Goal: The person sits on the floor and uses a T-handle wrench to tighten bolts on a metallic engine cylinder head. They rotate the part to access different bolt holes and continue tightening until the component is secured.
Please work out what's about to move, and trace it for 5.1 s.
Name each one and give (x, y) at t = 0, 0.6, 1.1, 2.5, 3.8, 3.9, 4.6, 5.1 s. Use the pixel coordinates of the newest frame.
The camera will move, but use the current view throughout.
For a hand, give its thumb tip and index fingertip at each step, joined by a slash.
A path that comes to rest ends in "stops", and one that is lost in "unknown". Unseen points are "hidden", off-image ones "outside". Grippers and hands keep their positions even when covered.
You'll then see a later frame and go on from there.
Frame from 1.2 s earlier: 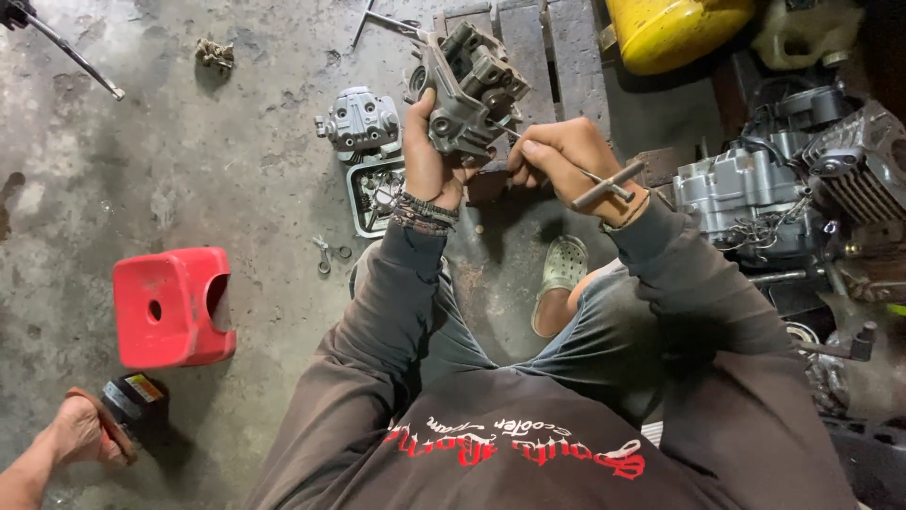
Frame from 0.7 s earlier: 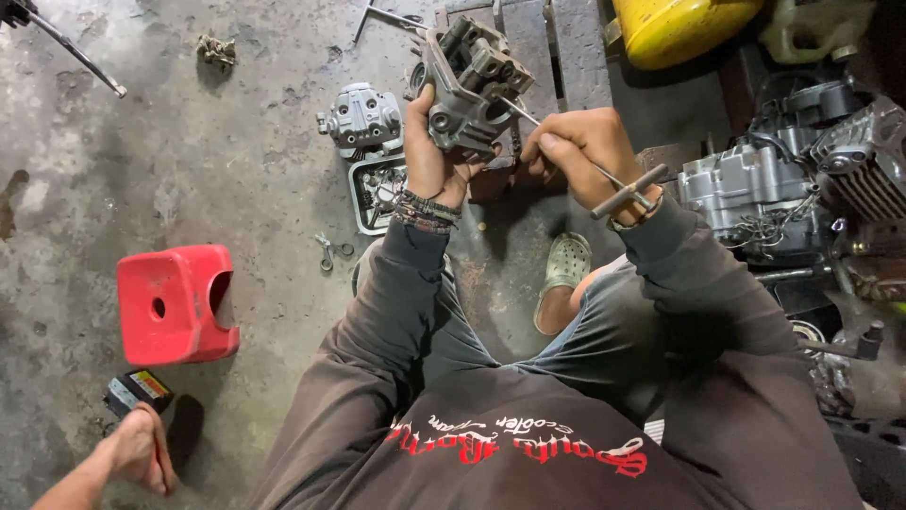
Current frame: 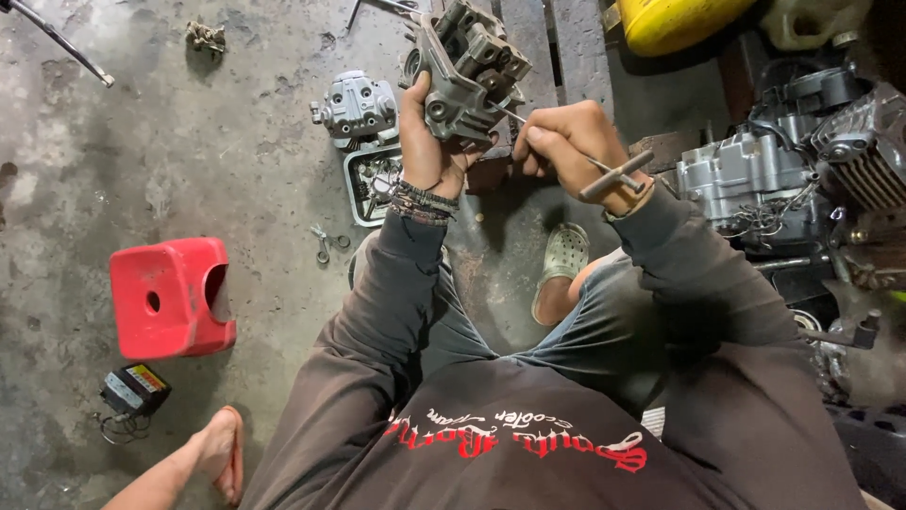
T-handle wrench with thin shaft and thick brown handle: (569, 150) (583, 136) (585, 135) (578, 140) (571, 145) (571, 145) (585, 132) (582, 137)
right hand: (530, 129)/(518, 159) (549, 113)/(527, 135) (545, 119)/(529, 147) (537, 124)/(521, 156) (531, 128)/(518, 157) (531, 128)/(518, 156) (552, 101)/(529, 121) (541, 122)/(526, 151)

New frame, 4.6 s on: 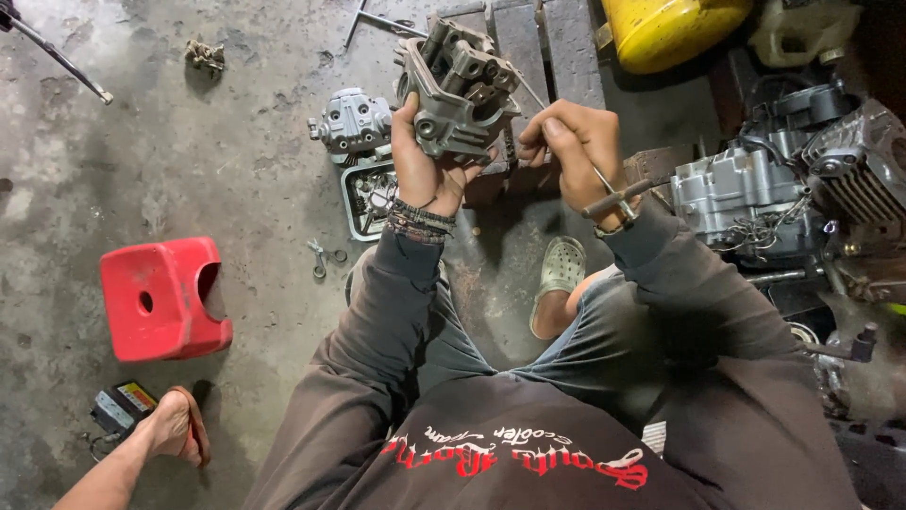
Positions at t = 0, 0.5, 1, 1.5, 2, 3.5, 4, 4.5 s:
grey metal engine cylinder head: (457, 89) (463, 93) (466, 92) (467, 100) (467, 102) (507, 94) (525, 105) (539, 109)
T-handle wrench with thin shaft and thick brown handle: (578, 150) (575, 154) (576, 152) (568, 159) (581, 146) (613, 125) (623, 121) (645, 88)
left hand: (416, 98)/(466, 95) (418, 99)/(470, 92) (419, 84)/(470, 93) (423, 86)/(469, 97) (431, 93)/(472, 112) (517, 129)/(485, 59) (523, 142)/(516, 65) (536, 151)/(527, 54)
right hand: (544, 120)/(522, 138) (534, 140)/(519, 168) (532, 136)/(518, 167) (523, 145)/(509, 173) (547, 124)/(530, 151) (582, 107)/(574, 81) (597, 106)/(578, 94) (611, 72)/(592, 62)

